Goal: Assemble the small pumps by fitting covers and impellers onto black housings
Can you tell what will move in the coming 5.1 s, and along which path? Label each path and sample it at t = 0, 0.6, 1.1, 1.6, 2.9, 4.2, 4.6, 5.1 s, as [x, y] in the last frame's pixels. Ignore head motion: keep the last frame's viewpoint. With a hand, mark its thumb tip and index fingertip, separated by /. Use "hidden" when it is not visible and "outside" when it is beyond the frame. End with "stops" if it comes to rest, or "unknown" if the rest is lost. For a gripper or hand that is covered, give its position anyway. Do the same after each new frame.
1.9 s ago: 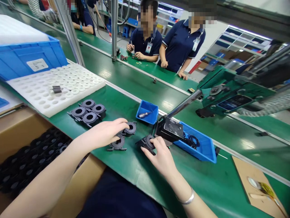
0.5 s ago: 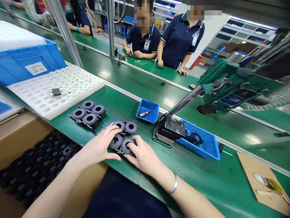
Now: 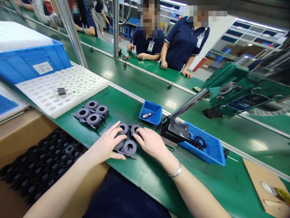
black pump housing: [130, 148] [130, 148] [130, 148] [124, 142] [117, 136] stops
black pump housing: [136, 130] [139, 135] [136, 133] [133, 129] [125, 125] stops
black pump housing: [118, 145] [117, 142] [119, 139] [114, 134] [106, 129] stops
black pump housing: [123, 129] [124, 128] [125, 126] [123, 123] [115, 118] stops
pair of black pump housings: hidden hidden hidden hidden hidden [86, 153] [57, 172] [138, 162]
left hand: [123, 158]/[126, 138] [121, 160]/[127, 133] [121, 158]/[127, 128] [93, 130]/[96, 108] [38, 178]/[35, 178] [88, 146]/[86, 144] [50, 166]/[57, 159] [136, 185]/[133, 156]
right hand: [134, 135]/[137, 133] [138, 140]/[139, 139] [137, 141]/[134, 134] [114, 147]/[113, 132] [106, 178]/[101, 178] [109, 175]/[101, 176] [105, 180]/[96, 178] unknown

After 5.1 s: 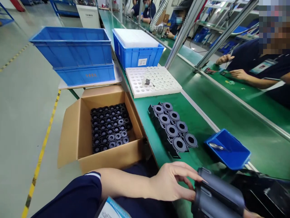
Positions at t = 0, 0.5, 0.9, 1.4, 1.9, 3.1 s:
pair of black pump housings: [217, 197] [203, 189] [195, 184] [193, 199] [186, 174] [181, 161]
left hand: outside/[205, 182] [185, 185]/[195, 181] [178, 182]/[184, 182] [213, 213]/[222, 195] [200, 179]/[209, 179] [158, 127]/[172, 109]

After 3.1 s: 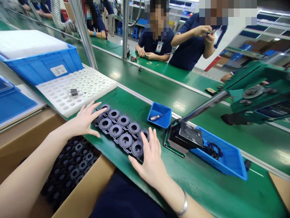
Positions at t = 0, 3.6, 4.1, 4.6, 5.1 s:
black pump housing: [126, 140] [155, 168] stops
black pump housing: [134, 128] [160, 151] stops
black pump housing: [116, 131] [141, 156] stops
black pump housing: [124, 121] [147, 142] stops
black pump housing: [105, 124] [128, 147] stops
black pump housing: [114, 114] [135, 134] stops
black pump housing: [96, 118] [117, 139] stops
black pump housing: [105, 109] [124, 127] stops
pair of black pump housings: [140, 144] [172, 173] stops
bunch of black O-rings: [214, 150] [214, 151] [216, 152] [232, 148] [176, 173]
right hand: [132, 155]/[141, 133] [216, 155]/[216, 150] [216, 155]/[216, 150] [236, 158]/[234, 157] [202, 191]/[193, 175]

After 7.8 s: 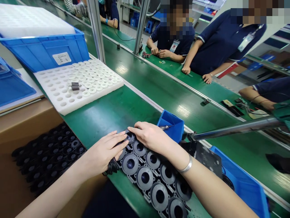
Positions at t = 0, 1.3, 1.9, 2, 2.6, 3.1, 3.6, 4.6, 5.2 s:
bunch of black O-rings: [112, 166] [123, 166] [116, 174] [120, 180] [125, 183] [124, 182] [134, 182] [134, 196] [134, 197]
left hand: [117, 149]/[129, 142] [124, 152]/[134, 145] [122, 157]/[131, 146] [127, 160]/[137, 151] [131, 164]/[140, 156] [125, 163]/[139, 156] [139, 163]/[145, 156] [142, 175]/[154, 169] [132, 174]/[152, 169]
right hand: [135, 134]/[129, 129] [129, 174]/[133, 171] [142, 141]/[146, 146] [142, 140]/[145, 145] [148, 147]/[144, 143] [153, 161]/[147, 158] [144, 194]/[144, 186] [158, 155]/[156, 153] [167, 173]/[165, 173]

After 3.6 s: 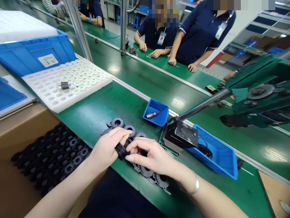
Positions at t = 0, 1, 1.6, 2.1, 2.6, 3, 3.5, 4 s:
bunch of black O-rings: [121, 151] [126, 166] [126, 167] [128, 168] [142, 165] [139, 170] [140, 177] [139, 178]
left hand: [126, 137]/[131, 133] [132, 150]/[142, 145] [124, 152]/[141, 146] [127, 153]/[140, 146] [144, 153]/[151, 149] [139, 156]/[153, 146] [147, 163]/[155, 155] [144, 164]/[154, 157]
right hand: [128, 156]/[130, 153] [145, 134]/[144, 133] [152, 146]/[152, 147] [155, 148]/[148, 145] [147, 171]/[153, 168] [160, 149]/[163, 155] [156, 142]/[160, 147] [163, 154]/[164, 155]

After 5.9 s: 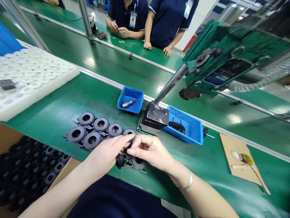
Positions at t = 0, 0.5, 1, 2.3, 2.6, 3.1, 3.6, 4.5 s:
bunch of black O-rings: [122, 159] [126, 170] [128, 171] [125, 162] [103, 159] [40, 169] [52, 168] [55, 168]
left hand: [123, 145]/[133, 136] [135, 155]/[143, 146] [134, 157]/[144, 149] [129, 146]/[137, 140] [104, 145]/[115, 136] [43, 153]/[49, 138] [67, 149]/[69, 136] [66, 148]/[71, 137]
right hand: [128, 152]/[135, 153] [148, 137]/[150, 141] [151, 144]/[147, 138] [150, 143]/[145, 140] [104, 160]/[114, 158] [77, 126]/[83, 130] [77, 124]/[79, 123] [76, 132]/[67, 135]

